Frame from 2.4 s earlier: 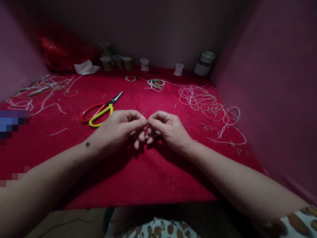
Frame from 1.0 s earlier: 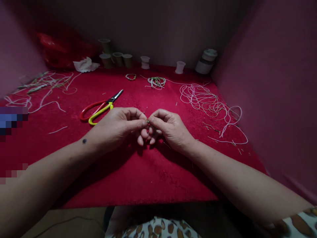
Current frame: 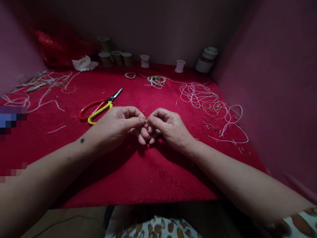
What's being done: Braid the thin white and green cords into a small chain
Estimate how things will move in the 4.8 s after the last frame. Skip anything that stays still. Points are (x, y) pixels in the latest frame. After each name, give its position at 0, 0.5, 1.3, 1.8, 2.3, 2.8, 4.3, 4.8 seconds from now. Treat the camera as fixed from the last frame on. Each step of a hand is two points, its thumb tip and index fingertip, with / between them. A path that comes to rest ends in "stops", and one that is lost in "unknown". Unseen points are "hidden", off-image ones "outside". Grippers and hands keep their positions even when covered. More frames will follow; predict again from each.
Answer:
right hand: (145, 117)/(150, 123) (145, 117)/(149, 124) (147, 118)/(151, 123) (146, 119)/(150, 124) (146, 121)/(149, 124) (146, 124)/(149, 127) (148, 124)/(150, 126) (147, 120)/(151, 124)

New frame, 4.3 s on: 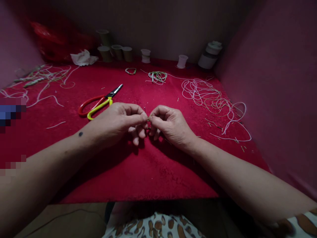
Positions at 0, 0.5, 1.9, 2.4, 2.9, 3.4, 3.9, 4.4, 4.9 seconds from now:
left hand: (152, 120)/(146, 124) (150, 118)/(146, 120) (151, 118)/(151, 114) (150, 117)/(148, 120) (148, 115)/(148, 116) (146, 115)/(148, 119) (146, 116)/(150, 121) (147, 116)/(151, 120) (145, 117)/(149, 117)
right hand: (148, 120)/(151, 123) (147, 116)/(151, 121) (147, 123)/(150, 124) (143, 126)/(148, 129) (151, 117)/(152, 120) stops

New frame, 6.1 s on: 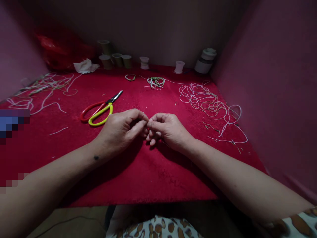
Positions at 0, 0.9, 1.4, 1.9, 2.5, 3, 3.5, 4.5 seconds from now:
left hand: (145, 122)/(148, 124) (146, 122)/(148, 126) (142, 117)/(144, 122) (144, 122)/(149, 125) (144, 120)/(146, 123) (145, 122)/(147, 125) (145, 121)/(148, 127) (147, 117)/(144, 118)
right hand: (145, 125)/(149, 128) (146, 126)/(150, 128) (145, 122)/(150, 126) (146, 121)/(150, 124) (146, 119)/(149, 122) (146, 117)/(151, 121) (147, 117)/(151, 120) (148, 113)/(152, 118)

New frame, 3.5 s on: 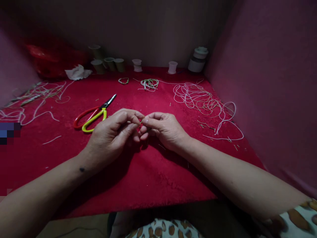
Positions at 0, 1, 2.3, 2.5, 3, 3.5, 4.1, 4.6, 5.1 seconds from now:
thin cord braid: (140, 124) (139, 123) (140, 125) (140, 127) (139, 127) (138, 130) (140, 131) stops
left hand: (138, 124)/(141, 131) (140, 121)/(137, 121) (139, 121)/(136, 121) (142, 125)/(139, 127) (140, 124)/(139, 127) (137, 130)/(140, 135) (135, 128)/(140, 131) (136, 128)/(140, 125) (138, 126)/(140, 129)
right hand: (139, 120)/(144, 123) (141, 116)/(145, 121) (139, 118)/(144, 122) (139, 119)/(142, 123) (138, 122)/(142, 127) (138, 127)/(140, 130) (140, 128)/(142, 132) stops

